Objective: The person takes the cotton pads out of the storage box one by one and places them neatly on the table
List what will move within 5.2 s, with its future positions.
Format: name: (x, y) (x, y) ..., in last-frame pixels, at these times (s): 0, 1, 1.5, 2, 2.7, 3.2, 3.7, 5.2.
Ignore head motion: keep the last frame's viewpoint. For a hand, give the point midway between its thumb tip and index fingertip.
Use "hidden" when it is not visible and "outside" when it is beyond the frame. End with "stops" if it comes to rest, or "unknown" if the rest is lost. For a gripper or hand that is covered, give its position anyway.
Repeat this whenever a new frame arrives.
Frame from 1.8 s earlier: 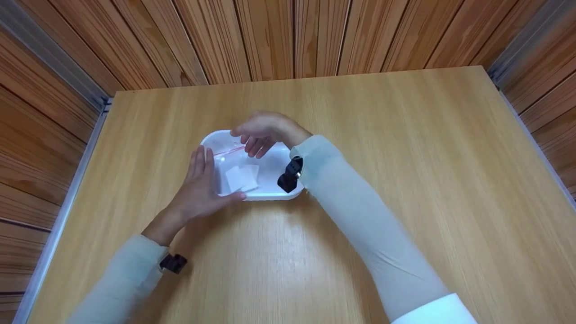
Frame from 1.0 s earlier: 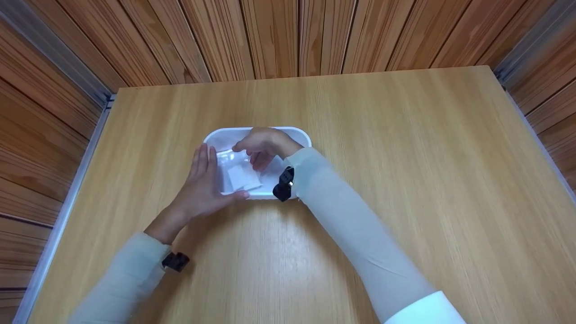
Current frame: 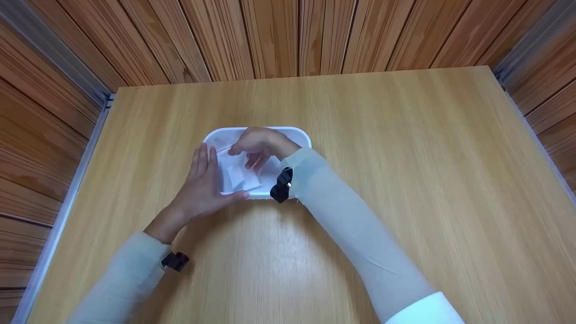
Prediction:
cotton pad in clear zip bag: (236, 167) (238, 164) (239, 160) (243, 155) (251, 144) (255, 143) (263, 145) (291, 142)
right hand: (236, 154) (245, 156) (244, 153) (246, 147) (260, 135) (265, 134) (273, 135) (303, 133)

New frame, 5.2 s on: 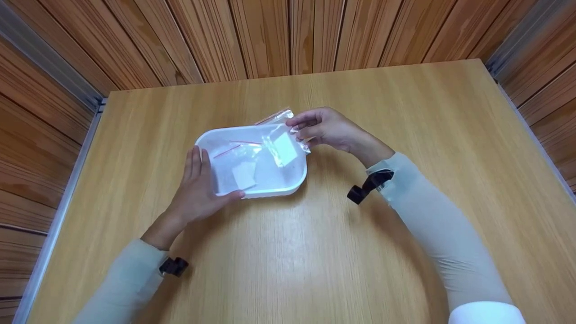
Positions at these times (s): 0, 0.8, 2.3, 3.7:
cotton pad in clear zip bag: (282, 141) (308, 140) (357, 137) (404, 135)
right hand: (296, 132) (321, 130) (371, 128) (420, 127)

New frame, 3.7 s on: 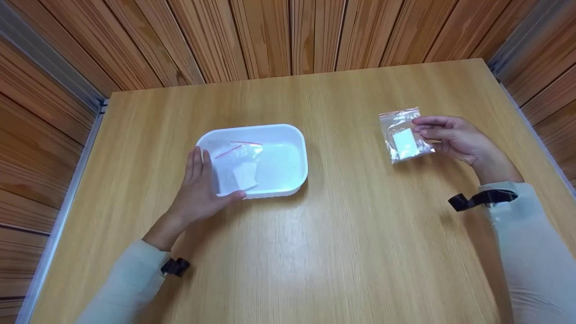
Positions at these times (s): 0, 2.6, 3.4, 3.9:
cotton pad in clear zip bag: (405, 136) (471, 137) (462, 141) (463, 139)
right hand: (422, 128) (485, 123) (473, 131) (477, 128)

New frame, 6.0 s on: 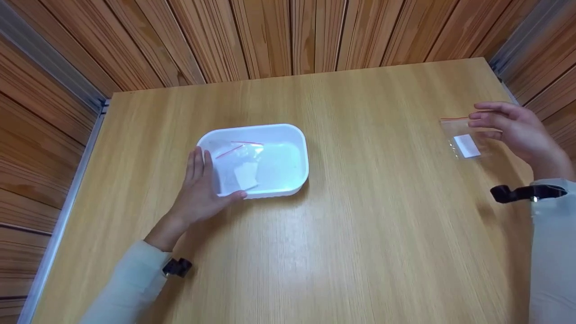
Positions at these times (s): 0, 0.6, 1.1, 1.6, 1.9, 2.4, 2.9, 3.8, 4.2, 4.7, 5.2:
right hand: (479, 111) (465, 115) (443, 118) (418, 121) (403, 121) (382, 120) (361, 115) (318, 118) (300, 124) (285, 122) (266, 125)

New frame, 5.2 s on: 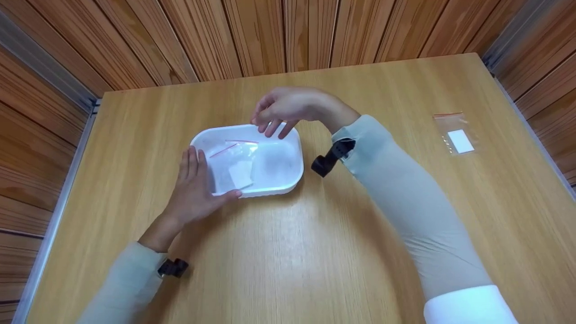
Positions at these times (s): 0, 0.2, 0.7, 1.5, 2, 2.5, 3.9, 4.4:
cotton pad in clear zip bag: (238, 167) (238, 167) (238, 167) (238, 167) (232, 170) (227, 170) stops
right hand: (259, 123) (250, 126) (241, 137) (238, 158) (231, 158) (227, 161) (219, 144) (212, 150)

